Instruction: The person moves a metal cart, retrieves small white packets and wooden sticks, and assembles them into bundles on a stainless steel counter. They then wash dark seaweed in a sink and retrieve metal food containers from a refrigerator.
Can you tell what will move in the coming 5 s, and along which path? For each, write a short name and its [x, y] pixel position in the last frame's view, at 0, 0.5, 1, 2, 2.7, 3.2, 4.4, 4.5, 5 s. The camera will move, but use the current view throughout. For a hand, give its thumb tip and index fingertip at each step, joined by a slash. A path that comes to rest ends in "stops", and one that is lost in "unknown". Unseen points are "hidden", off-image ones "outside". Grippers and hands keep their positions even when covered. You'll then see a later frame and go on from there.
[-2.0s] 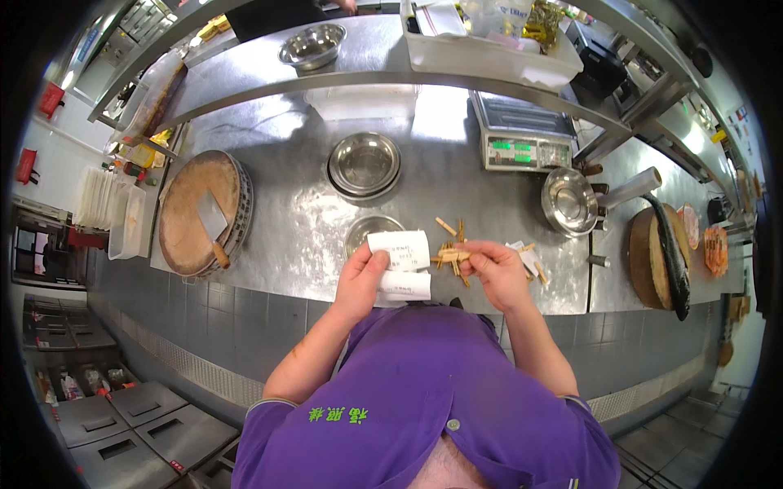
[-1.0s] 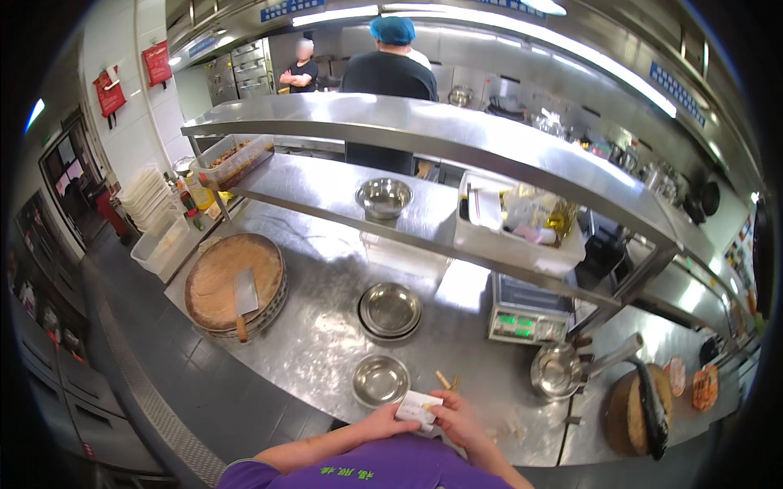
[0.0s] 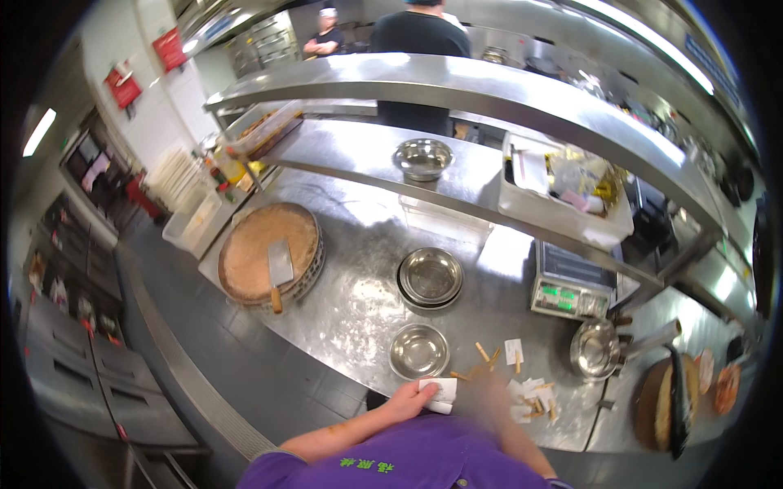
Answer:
stack of white paper slips: [438, 394] [456, 388] [444, 365] [443, 378] [427, 378] [433, 370] [453, 379] stops
wooden clothespin: hidden hidden [491, 372] [465, 375] [515, 341] stops
white paper slip: hidden hidden hidden [439, 369] [504, 335] stops
wooden clothespin: hidden hidden hidden [506, 376] [494, 374] [495, 371] [464, 378] [471, 379] [509, 364]
white paper slip: hidden hidden hidden hidden hidden hidden [466, 371] [469, 373] [495, 355]
left hand: [433, 387]/[441, 385] [450, 377]/[463, 374] [436, 345]/[452, 341] [441, 381]/[450, 362] [413, 359]/[421, 360] [422, 339]/[438, 340] [446, 352]/[454, 354] [452, 359]/[460, 359] [447, 357]/[457, 363]
right hand: [474, 387]/[487, 377] [491, 390]/[499, 374] [504, 368]/[498, 362] [465, 378]/[471, 368] [488, 377]/[498, 377] [502, 371]/[503, 354] [479, 381]/[476, 372] [472, 380]/[477, 365] [504, 363]/[516, 355]

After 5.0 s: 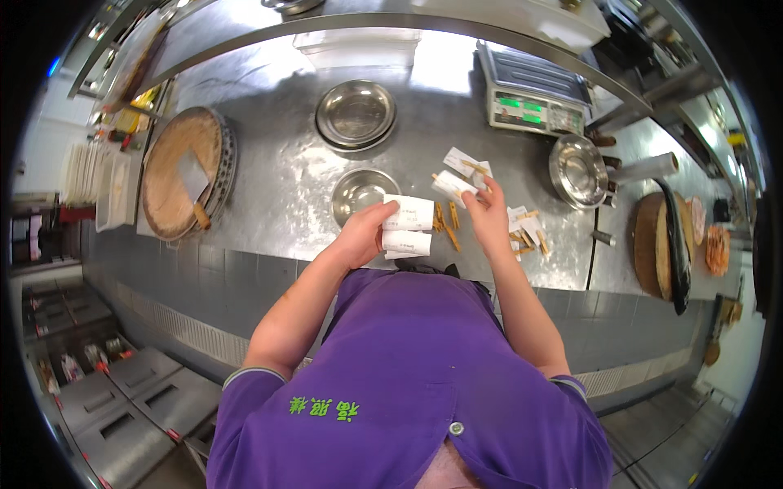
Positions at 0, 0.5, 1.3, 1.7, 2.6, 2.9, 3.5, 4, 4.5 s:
stack of white paper slips: [407, 226] [393, 226] [399, 227] [402, 225] [417, 248] [388, 246] [350, 223] [351, 215] [356, 226]
wooden clothespin: [475, 196] [472, 214] stops
white paper slip: [453, 187] [456, 207] stops
wooden clothespin: hidden [455, 230] [463, 219] [451, 212] [437, 235] [467, 237] stops
white paper slip: hidden hidden hidden hidden [422, 232] [455, 239] stops
wooden clothespin: hidden hidden hidden hidden hidden hidden [413, 189] [387, 198] [391, 208]
left hand: [393, 203]/[410, 207] [374, 201]/[391, 201] [384, 201]/[403, 193] [384, 199]/[403, 192] [412, 262]/[416, 241] [376, 239]/[386, 235] [319, 218]/[335, 209] [320, 197]/[338, 192] [333, 210]/[350, 206]
right hand: [468, 195]/[481, 182] [451, 247]/[453, 242] [462, 222]/[458, 215] [470, 216]/[460, 206] [441, 233]/[443, 221] [467, 208]/[471, 197] [414, 193]/[401, 182] [402, 204]/[391, 194] [391, 212]/[383, 202]

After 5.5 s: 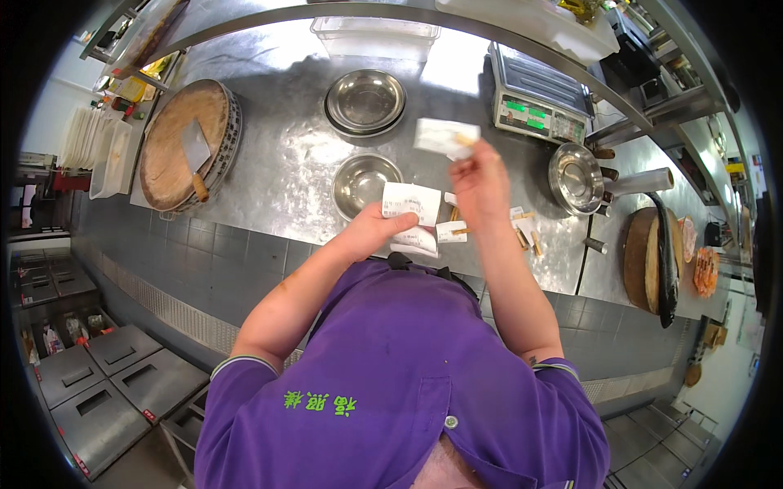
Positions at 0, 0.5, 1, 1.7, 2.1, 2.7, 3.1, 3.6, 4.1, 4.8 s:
stack of white paper slips: [412, 216] [374, 204] [374, 199] [385, 193] [377, 187] [371, 209] [371, 217] [380, 220] [376, 224] [356, 218]
wooden clothespin: hidden [424, 211] [437, 190] [399, 228] [406, 248] hidden hidden hidden hidden hidden
wooden clothespin: hidden hidden hidden hidden hidden hidden hidden [420, 222] [410, 227] [366, 202]
left hand: [411, 216]/[424, 209] [361, 182]/[390, 177] [360, 176]/[380, 176] [374, 172]/[387, 173] [372, 184]/[379, 185] [362, 203]/[369, 205] [361, 211]/[369, 212] [371, 210]/[380, 213] [372, 217]/[381, 218] [351, 214]/[357, 214]
right hand: [477, 148]/[467, 141] [428, 215]/[429, 209] [446, 195]/[440, 192] [412, 226]/[409, 225] [404, 244]/[405, 242] [432, 223]/[440, 224] [426, 226]/[430, 222] [426, 236]/[424, 229] [420, 237]/[416, 232] [429, 213]/[441, 212]

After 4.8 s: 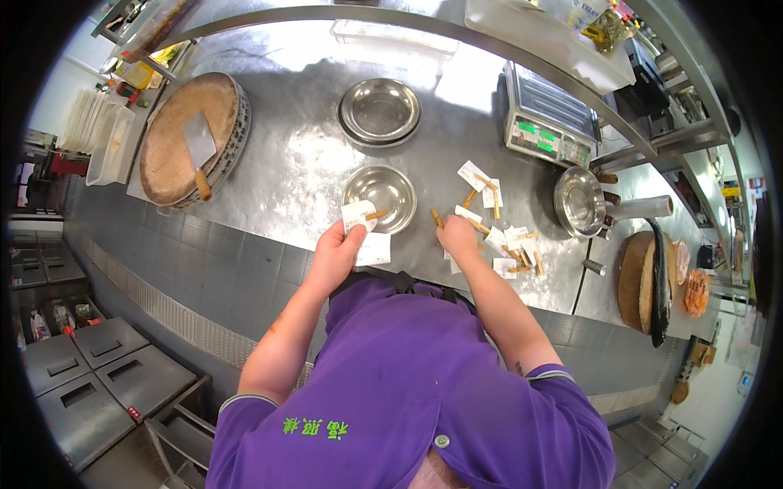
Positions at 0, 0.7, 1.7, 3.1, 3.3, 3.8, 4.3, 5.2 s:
stack of white paper slips: [366, 231] [389, 224] [379, 264] [573, 255] [616, 131] [453, 193] [248, 352] [107, 296]
wooden clothespin: [377, 215] [404, 207] [394, 263] hidden hidden hidden hidden hidden
wooden clothespin: [437, 219] [420, 251] hidden hidden hidden hidden hidden hidden
left hand: [361, 226]/[366, 226] [387, 220]/[391, 217] [378, 265]/[384, 259] [318, 360]/[315, 358] [313, 387]/[311, 385] [376, 408]/[372, 407] [285, 376]/[282, 369] [109, 307]/[111, 305]
right hand: [434, 228]/[446, 227] [434, 259]/[434, 253] [474, 204]/[472, 197] [575, 195]/[567, 199] [615, 76]/[608, 85] [443, 127]/[431, 128] [203, 324]/[200, 325] [94, 281]/[95, 280]

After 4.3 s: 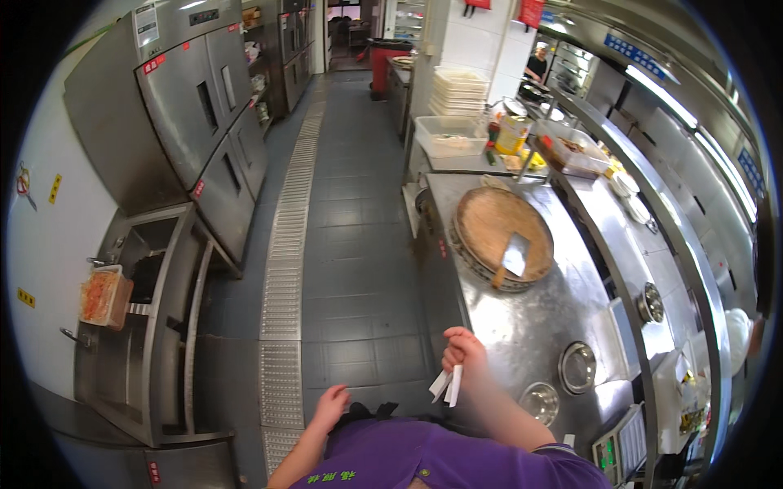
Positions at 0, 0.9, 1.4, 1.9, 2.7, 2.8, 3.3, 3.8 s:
stack of white paper slips: [448, 385] [356, 174] [352, 119] [349, 96] [348, 58] [349, 57] [353, 57] [375, 56]
left hand: [346, 394]/[346, 387] [347, 179]/[348, 181] [345, 113]/[347, 114] [342, 88]/[344, 90] [343, 57]/[348, 58] [345, 56]/[350, 57] [351, 58]/[352, 60] [358, 71]/[358, 74]
right hand: [452, 337]/[448, 334] [362, 154]/[361, 154] [356, 112]/[354, 114] [360, 95]/[357, 96] [355, 54]/[356, 55] [357, 54]/[357, 56] [357, 56]/[358, 57] [378, 56]/[379, 56]

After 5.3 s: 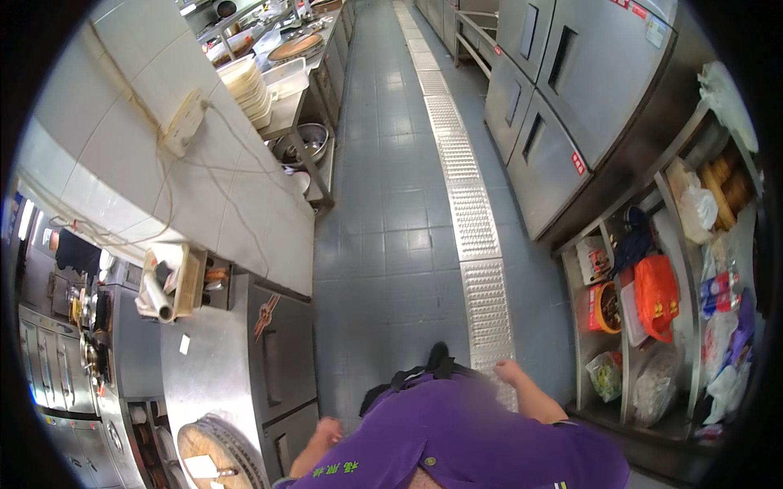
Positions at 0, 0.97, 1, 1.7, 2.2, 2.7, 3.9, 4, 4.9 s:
small steel bowl: hidden [311, 25] [311, 25] [311, 25] [311, 25] [311, 25] [288, 41] [287, 45] [288, 47]
left hand: [337, 421]/[339, 425] [325, 195]/[326, 199] [327, 190]/[328, 194] [333, 167]/[332, 172] [331, 65]/[334, 65] [335, 39]/[337, 37] [283, 49]/[281, 52] [280, 53]/[276, 57] [264, 48]/[263, 52]
right hand: [492, 366]/[493, 364] [495, 231]/[493, 234] [491, 231]/[490, 234] [413, 69]/[414, 71] [429, 103]/[431, 106] [397, 38]/[398, 40] [376, 25]/[378, 28] stops

